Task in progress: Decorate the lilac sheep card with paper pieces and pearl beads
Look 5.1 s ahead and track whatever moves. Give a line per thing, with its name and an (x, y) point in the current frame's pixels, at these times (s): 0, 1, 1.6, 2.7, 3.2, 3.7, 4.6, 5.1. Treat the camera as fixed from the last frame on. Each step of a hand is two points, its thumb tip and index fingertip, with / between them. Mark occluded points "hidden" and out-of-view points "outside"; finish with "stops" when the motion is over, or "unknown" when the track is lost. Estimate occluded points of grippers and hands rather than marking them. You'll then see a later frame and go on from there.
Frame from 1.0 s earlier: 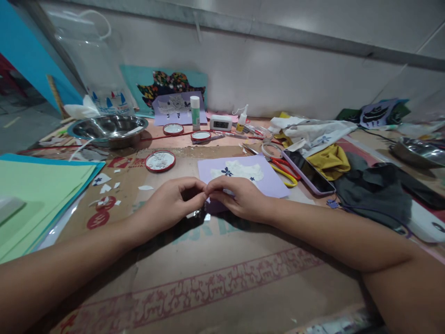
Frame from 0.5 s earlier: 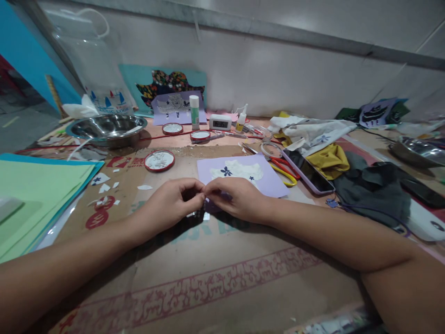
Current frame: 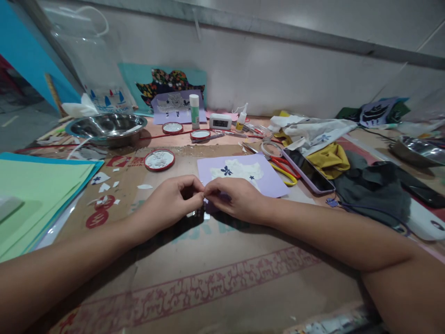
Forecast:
left hand: (202, 197)/(202, 200) (207, 190)/(207, 196) (205, 188)/(209, 194) (200, 199)/(203, 202) (199, 198)/(203, 201) (200, 197)/(202, 200) (198, 196)/(203, 197) (190, 177)/(193, 178)

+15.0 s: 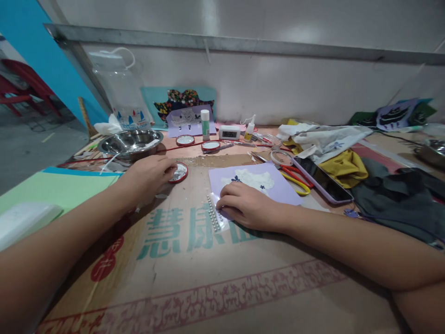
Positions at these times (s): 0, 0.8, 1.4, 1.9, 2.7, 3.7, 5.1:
right hand: (223, 208)/(218, 211) (223, 207)/(217, 210) (222, 206)/(221, 207) (221, 203)/(222, 201) (223, 202)/(222, 203) (222, 208)/(217, 208) (223, 206)/(217, 207)

